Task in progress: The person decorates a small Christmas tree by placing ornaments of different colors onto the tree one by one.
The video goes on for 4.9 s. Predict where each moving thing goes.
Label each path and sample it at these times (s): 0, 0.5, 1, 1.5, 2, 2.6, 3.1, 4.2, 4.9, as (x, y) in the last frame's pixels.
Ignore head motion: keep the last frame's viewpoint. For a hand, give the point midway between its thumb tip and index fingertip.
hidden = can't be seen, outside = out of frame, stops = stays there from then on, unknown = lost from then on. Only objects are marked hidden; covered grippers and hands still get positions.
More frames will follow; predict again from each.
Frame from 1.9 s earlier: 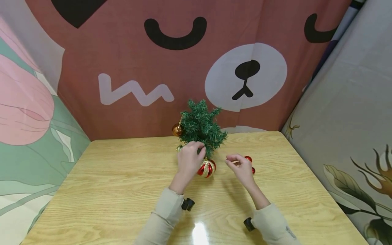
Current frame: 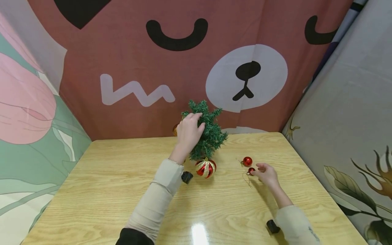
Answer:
small dark red ball ornament: (251, 171) (251, 170) (250, 171) (250, 171) (249, 169) (245, 162) (240, 155) (222, 132) (219, 127)
right hand: (257, 169) (254, 172) (253, 173) (252, 172) (251, 170) (247, 163) (243, 156) (224, 133) (220, 125)

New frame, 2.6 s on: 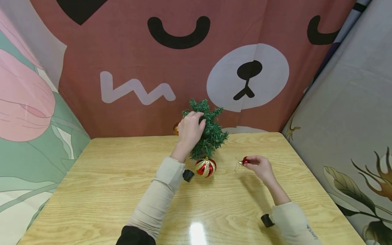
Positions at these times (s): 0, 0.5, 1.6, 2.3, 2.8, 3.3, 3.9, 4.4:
small dark red ball ornament: (246, 162) (241, 155) (224, 132) (221, 127) (218, 122) stops
right hand: (247, 162) (243, 155) (225, 132) (222, 125) (219, 122) stops

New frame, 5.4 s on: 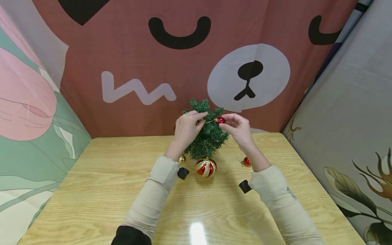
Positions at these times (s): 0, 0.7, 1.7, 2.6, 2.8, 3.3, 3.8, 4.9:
small dark red ball ornament: (221, 121) (220, 122) (212, 137) (203, 134) stops
left hand: (208, 116) (209, 115) (209, 117) (207, 117) (207, 117) (206, 120) (208, 125) (213, 134)
right hand: (223, 121) (220, 120) (212, 135) (217, 139) (221, 140) (230, 141) (237, 145) (250, 153)

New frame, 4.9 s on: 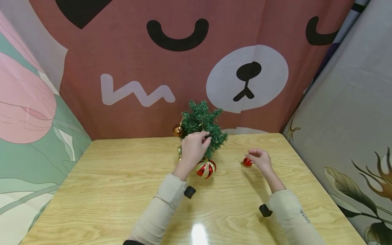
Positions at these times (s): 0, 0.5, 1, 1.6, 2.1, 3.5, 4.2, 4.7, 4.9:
medium shiny red ball ornament: (247, 162) (247, 162) (247, 162) (247, 162) (247, 161) (248, 159) (245, 154) (241, 151) (239, 150)
left hand: (212, 135) (208, 140) (205, 142) stops
right hand: (249, 153) (250, 155) (252, 157) (249, 159) (249, 160) (250, 158) (249, 153) (244, 150) (242, 149)

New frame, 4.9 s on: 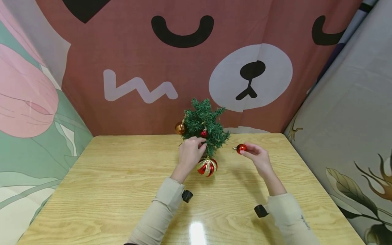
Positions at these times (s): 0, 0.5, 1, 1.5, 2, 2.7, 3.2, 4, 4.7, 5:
medium shiny red ball ornament: (241, 149) (236, 146) (232, 144) (226, 142) (221, 141) (220, 140) (224, 139) (222, 142) stops
right hand: (244, 148) (239, 146) (235, 144) (229, 142) (224, 140) (223, 138) (226, 139) (224, 142) stops

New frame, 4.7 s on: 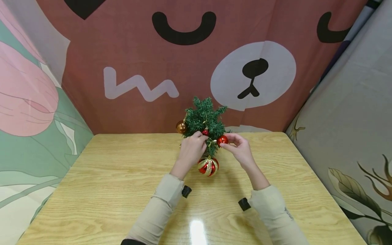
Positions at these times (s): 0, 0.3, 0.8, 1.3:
medium shiny red ball ornament: (223, 142) (223, 143) (222, 145) (219, 153)
right hand: (224, 140) (224, 141) (222, 144) (220, 152)

